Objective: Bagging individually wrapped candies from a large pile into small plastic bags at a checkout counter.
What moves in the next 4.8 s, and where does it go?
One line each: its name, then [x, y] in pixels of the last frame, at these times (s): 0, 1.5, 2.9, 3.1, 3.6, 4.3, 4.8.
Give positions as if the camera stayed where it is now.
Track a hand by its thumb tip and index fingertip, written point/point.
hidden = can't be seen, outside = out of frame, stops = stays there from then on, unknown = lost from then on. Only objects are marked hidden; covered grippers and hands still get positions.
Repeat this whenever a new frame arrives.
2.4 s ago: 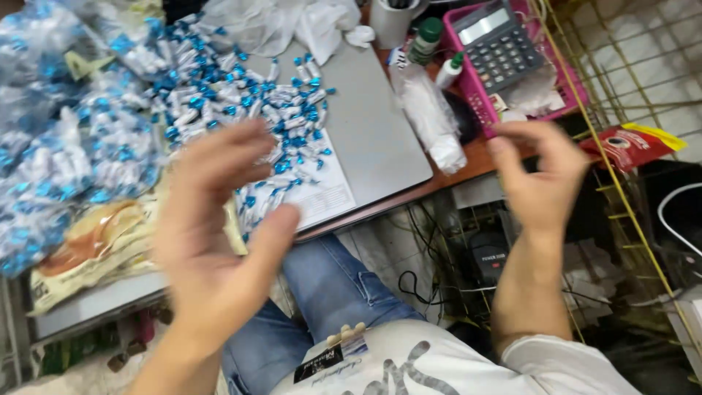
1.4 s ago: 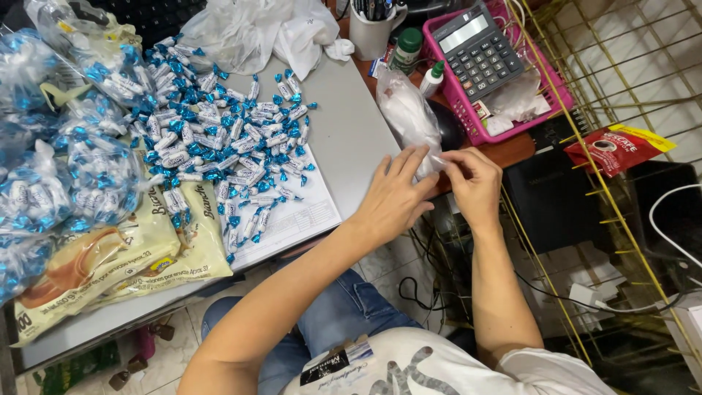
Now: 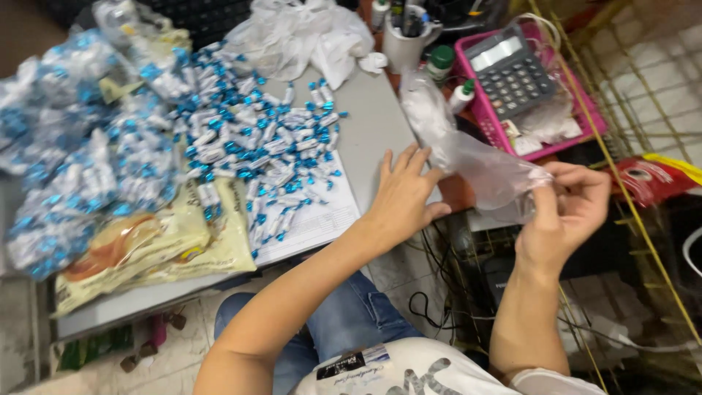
small clear plastic bag: [491, 176] [277, 91] [278, 95] [263, 87] [261, 93] [273, 115] [265, 107]
few blue-and-white wrapped candies: hidden hidden hidden hidden [317, 92] [267, 94] hidden
left hand: [448, 216]/[443, 169] [229, 84]/[203, 63] [252, 96]/[240, 101] [224, 90]/[235, 92] [235, 92]/[246, 80] [274, 115]/[267, 74] [267, 109]/[253, 63]
right hand: [538, 179]/[563, 186] [323, 58]/[337, 30] [296, 63]/[315, 43] [335, 60]/[338, 43] [323, 104]/[325, 96] [276, 109]/[266, 95] [322, 145]/[310, 106]

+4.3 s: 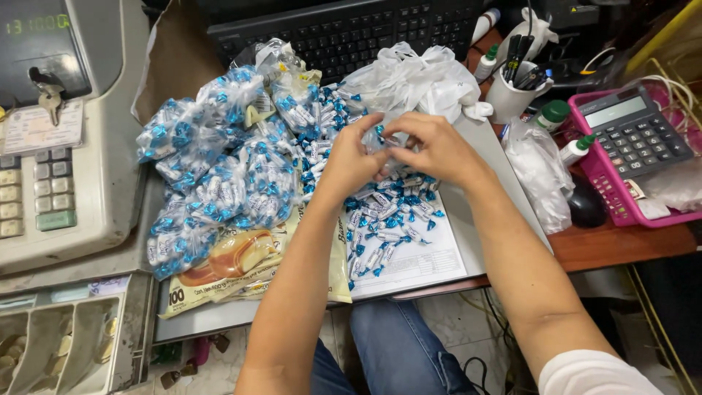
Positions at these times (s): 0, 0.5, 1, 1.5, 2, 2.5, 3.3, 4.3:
small clear plastic bag: [386, 154] [386, 145] [381, 152] [380, 152] [385, 149] [397, 156] [387, 129] [369, 123]
handful of blue-and-white wrapped candies: hidden [423, 165] [420, 119] [394, 130] [404, 133] [412, 132] hidden hidden
handful of blue-and-white wrapped candies: hidden hidden hidden hidden hidden hidden [422, 153] [398, 146]
left hand: [389, 153]/[386, 116] [391, 147]/[379, 105] [382, 143]/[372, 111] [386, 146]/[382, 112] [385, 147]/[381, 110] [398, 159]/[398, 122] [365, 126]/[357, 86] [342, 112]/[331, 77]
right hand: [392, 148]/[385, 135] [422, 186]/[413, 148] [430, 125]/[432, 122] [399, 141]/[397, 140] [400, 147]/[392, 124] [390, 131]/[397, 96] [435, 177]/[412, 137] [392, 142]/[403, 136]

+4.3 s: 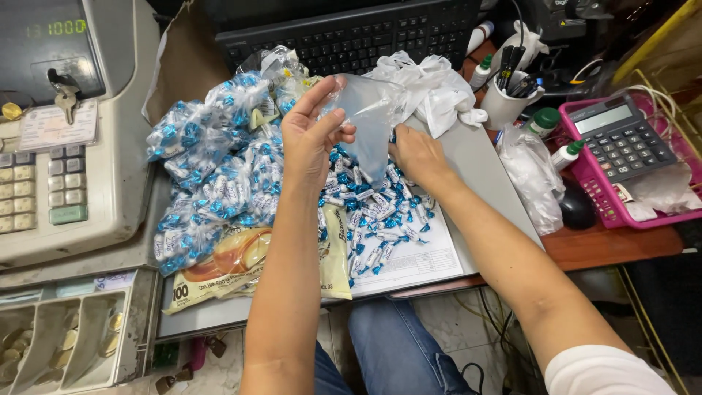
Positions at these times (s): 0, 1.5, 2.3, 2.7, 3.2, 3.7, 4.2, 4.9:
small clear plastic bag: [369, 123] [379, 113] [370, 86] [395, 102] [365, 84] [351, 81] [358, 85] [352, 91]
handful of blue-and-white wrapped candies: [395, 148] [441, 94] [396, 48] outside hidden hidden hidden hidden
few blue-and-white wrapped candies: hidden hidden [397, 125] [397, 125] [397, 125] [386, 126] [431, 37] hidden
left hand: [343, 112]/[333, 79] [356, 124]/[348, 91] [372, 68]/[366, 18] [388, 86]/[388, 40] [357, 79]/[351, 34] [335, 69]/[325, 27] [346, 77]/[341, 36] [340, 75]/[336, 34]
right hand: [389, 144]/[400, 138] [437, 92]/[430, 102] [395, 47]/[389, 53] outside/[361, 2] [408, 32]/[403, 10] [392, 141]/[390, 125] [424, 51]/[427, 47] [378, 200]/[393, 147]

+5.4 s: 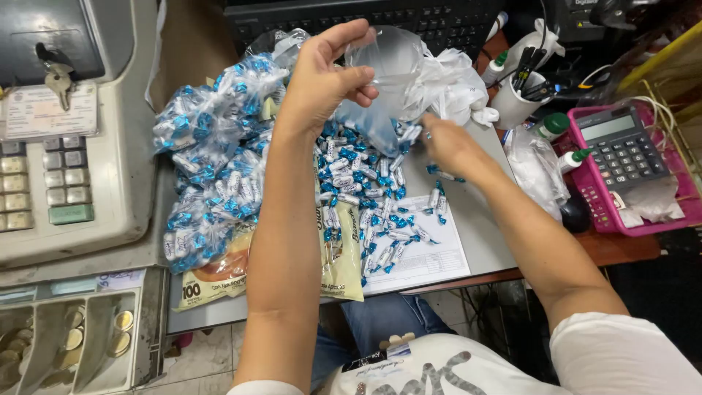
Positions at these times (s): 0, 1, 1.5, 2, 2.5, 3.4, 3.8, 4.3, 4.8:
small clear plastic bag: [381, 90] [389, 106] [393, 106] [393, 111] [384, 104] [387, 108] [394, 100] [394, 102] [381, 101]
handful of blue-and-white wrapped candies: [414, 133] [416, 41] [417, 48] [403, 41] [422, 52] [413, 40] hidden hidden hidden
blue-and-white wrapped candy: hidden [444, 176] [444, 176] [444, 176] [444, 176] [444, 176] [444, 176] [435, 96] hidden
left hand: [371, 72]/[365, 25] [390, 90]/[391, 40] [390, 90]/[390, 40] [392, 90]/[394, 44] [384, 85]/[378, 36] [391, 91]/[396, 42] [384, 86]/[388, 44] [390, 95]/[388, 44] [377, 81]/[370, 35]
right hand: [428, 139]/[424, 136] [417, 40]/[413, 40] [419, 51]/[405, 44] [405, 34]/[396, 20] [397, 73]/[387, 38] [388, 26]/[370, 12] [437, 137]/[436, 129] [437, 110]/[452, 104] [405, 153]/[401, 136]

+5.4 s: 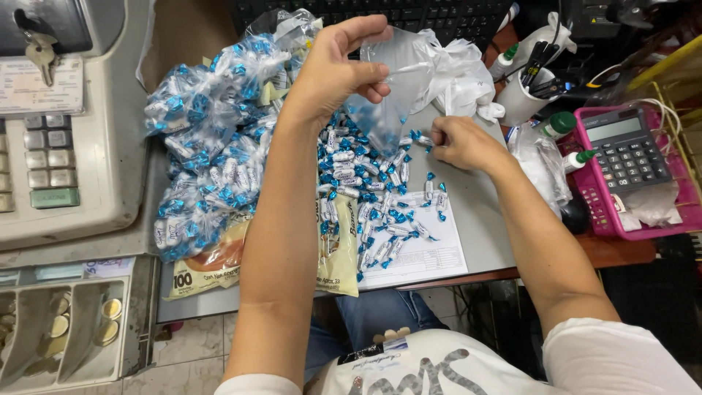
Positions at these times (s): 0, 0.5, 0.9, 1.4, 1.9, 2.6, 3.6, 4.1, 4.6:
small clear plastic bag: [393, 88] [399, 101] [395, 98] [396, 96] [398, 94] [391, 104] [402, 20] outside outside
blue-and-white wrapped candy: [423, 139] [414, 57] hidden hidden hidden hidden hidden hidden hidden
handful of blue-and-white wrapped candies: hidden [436, 194] [436, 194] [429, 167] [411, 138] [405, 42] hidden hidden hidden
left hand: [387, 69]/[385, 21] [400, 81]/[399, 27] [395, 75]/[390, 30] [391, 71]/[390, 25] [392, 73]/[395, 30] [391, 82]/[396, 31] outside/[433, 40] outside outside
right hand: [442, 150]/[444, 146] [431, 67]/[447, 61] [444, 193]/[417, 176] [445, 178]/[432, 163] [411, 141]/[410, 134] [406, 56]/[401, 44] [404, 32]/[428, 66] outside/[447, 5] [398, 21]/[389, 10]

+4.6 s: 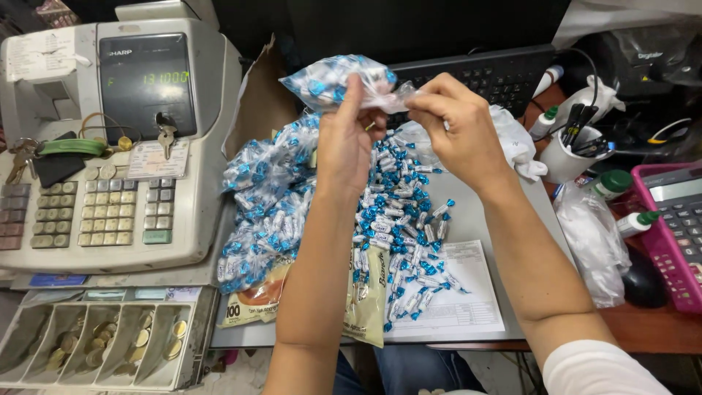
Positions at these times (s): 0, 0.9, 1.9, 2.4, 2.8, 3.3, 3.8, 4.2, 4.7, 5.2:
small clear plastic bag: [342, 83] [421, 135] [399, 138] [393, 138] [396, 138] [417, 164] [304, 159] [269, 145] [255, 163] hidden
left hand: [362, 79]/[378, 93] [415, 108]/[423, 102] [394, 117]/[393, 115] [397, 116]/[393, 118] [401, 118]/[404, 110] [437, 128]/[439, 138] [342, 99]/[338, 83] [186, 126]/[178, 105] [231, 129]/[225, 111] [390, 202]/[384, 190]
right hand: [413, 108]/[405, 102] [422, 103]/[421, 102] [402, 122]/[426, 97] [402, 114]/[402, 115] [406, 112]/[405, 112] [447, 93]/[443, 97] [367, 169]/[362, 133] [285, 176]/[263, 126] [424, 201]/[415, 177] [658, 285]/[656, 269]

